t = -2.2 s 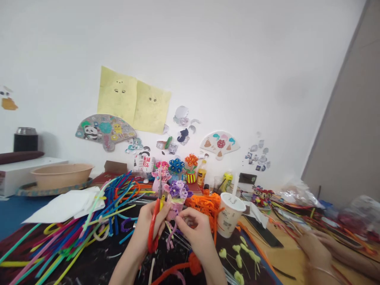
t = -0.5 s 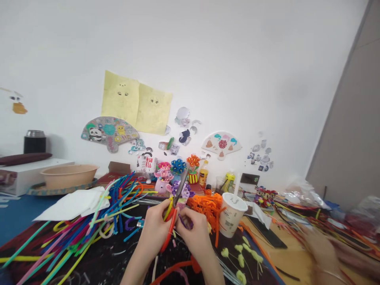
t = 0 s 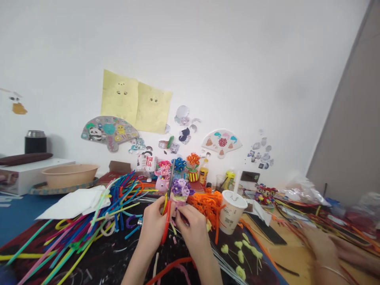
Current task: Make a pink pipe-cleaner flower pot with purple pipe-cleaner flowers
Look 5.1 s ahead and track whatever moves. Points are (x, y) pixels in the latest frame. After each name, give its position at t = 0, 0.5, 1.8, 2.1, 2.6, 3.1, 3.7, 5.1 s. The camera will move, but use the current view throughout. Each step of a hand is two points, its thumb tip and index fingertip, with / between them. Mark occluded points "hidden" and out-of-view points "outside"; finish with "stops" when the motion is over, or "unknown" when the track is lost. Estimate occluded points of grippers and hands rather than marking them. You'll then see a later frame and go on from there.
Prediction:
red and yellow handled scissors: (167, 204) hidden (183, 212) (180, 205) (177, 206) (184, 203) (195, 210) (188, 208)
pink pipe cleaner: (177, 212) (191, 217) (201, 205) hidden hidden hidden hidden hidden
purple pipe cleaner: hidden hidden (191, 223) (191, 223) hidden hidden (215, 192) (204, 187)
right hand: (179, 213)/(174, 220) (192, 201)/(187, 207) (200, 193)/(200, 203) (208, 203)/(201, 187) (167, 240)/(174, 203) (173, 229)/(176, 202) (210, 191)/(206, 193) (198, 185)/(195, 188)

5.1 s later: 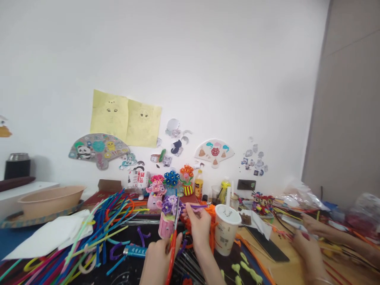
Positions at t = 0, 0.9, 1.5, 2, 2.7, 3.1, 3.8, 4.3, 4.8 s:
red and yellow handled scissors: (175, 234) (148, 235) (147, 244) (131, 257) stops
purple pipe cleaner: (194, 207) (177, 250) (177, 250) hidden hidden hidden hidden hidden hidden
left hand: (181, 235)/(177, 258) (150, 237)/(142, 252) (148, 248)/(141, 256) (169, 244)/(172, 245) (165, 273)/(169, 272) (165, 272)/(168, 275) (175, 231)/(173, 239) (175, 232)/(173, 235) (173, 228)/(172, 237)
right hand: (187, 205)/(186, 206) (202, 233)/(190, 214) (184, 268)/(181, 266) (181, 252)/(180, 254) (181, 251)/(181, 254) (180, 233)/(182, 244) (172, 240)/(169, 242) (173, 237)/(176, 242) (177, 240)/(174, 244)

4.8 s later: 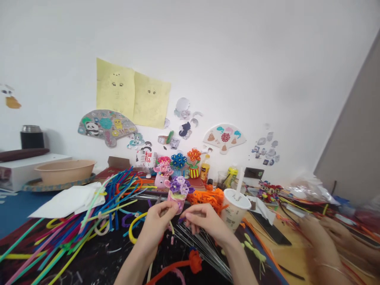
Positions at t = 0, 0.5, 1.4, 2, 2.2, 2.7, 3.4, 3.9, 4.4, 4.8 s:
tiny pink pipe-cleaner snippet: (178, 205) (166, 196) (167, 195) hidden hidden hidden (167, 193) (168, 194) (169, 196) (158, 195)
left hand: (182, 206)/(180, 213) (167, 196)/(166, 198) (168, 195)/(167, 198) (167, 197)/(167, 202) (167, 198)/(166, 204) (166, 199)/(167, 201) (163, 197)/(167, 195) (166, 199)/(172, 198) (166, 200)/(172, 198) (157, 200)/(163, 197)
right hand: (186, 217)/(182, 220) (172, 213)/(181, 196) (171, 217)/(176, 200) (172, 216)/(177, 199) (173, 217)/(177, 199) (174, 216)/(178, 198) (173, 215)/(179, 197) (172, 216)/(178, 199) (174, 216)/(179, 197) (175, 213)/(182, 195)

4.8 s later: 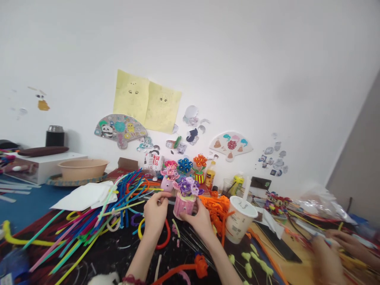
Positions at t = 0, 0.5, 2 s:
tiny pink pipe-cleaner snippet: (167, 196) (179, 195) hidden
left hand: (165, 200)/(171, 198) (175, 202)/(179, 199) (176, 206)/(177, 207)

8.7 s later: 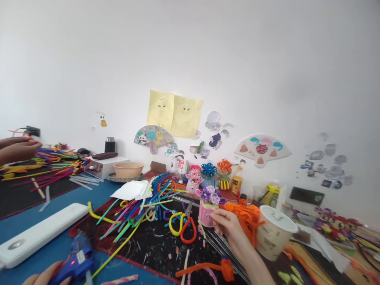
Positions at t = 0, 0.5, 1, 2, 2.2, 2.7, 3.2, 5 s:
right hand: (211, 215)/(213, 220) (216, 207)/(214, 212) (212, 214)/(212, 216) (222, 215)/(217, 216) (222, 213)/(217, 215) (217, 213)/(222, 210) (206, 218)/(212, 205) (206, 219)/(211, 203)

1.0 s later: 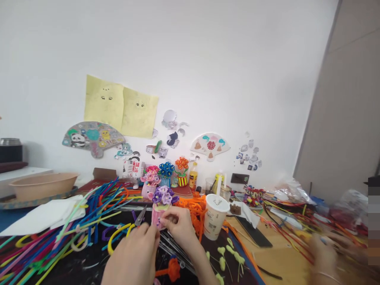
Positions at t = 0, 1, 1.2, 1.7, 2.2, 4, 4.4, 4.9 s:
left hand: (150, 243)/(153, 246) (165, 218)/(165, 221) (164, 218)/(165, 222) (151, 209)/(152, 212) (147, 206)/(147, 210) (147, 205)/(150, 202) (148, 209)/(154, 201) (148, 210)/(157, 200)
right hand: (159, 221)/(159, 224) (171, 219)/(166, 221) (171, 217)/(166, 221) (168, 218)/(174, 212) (157, 227)/(165, 209) (155, 229)/(162, 208) stops

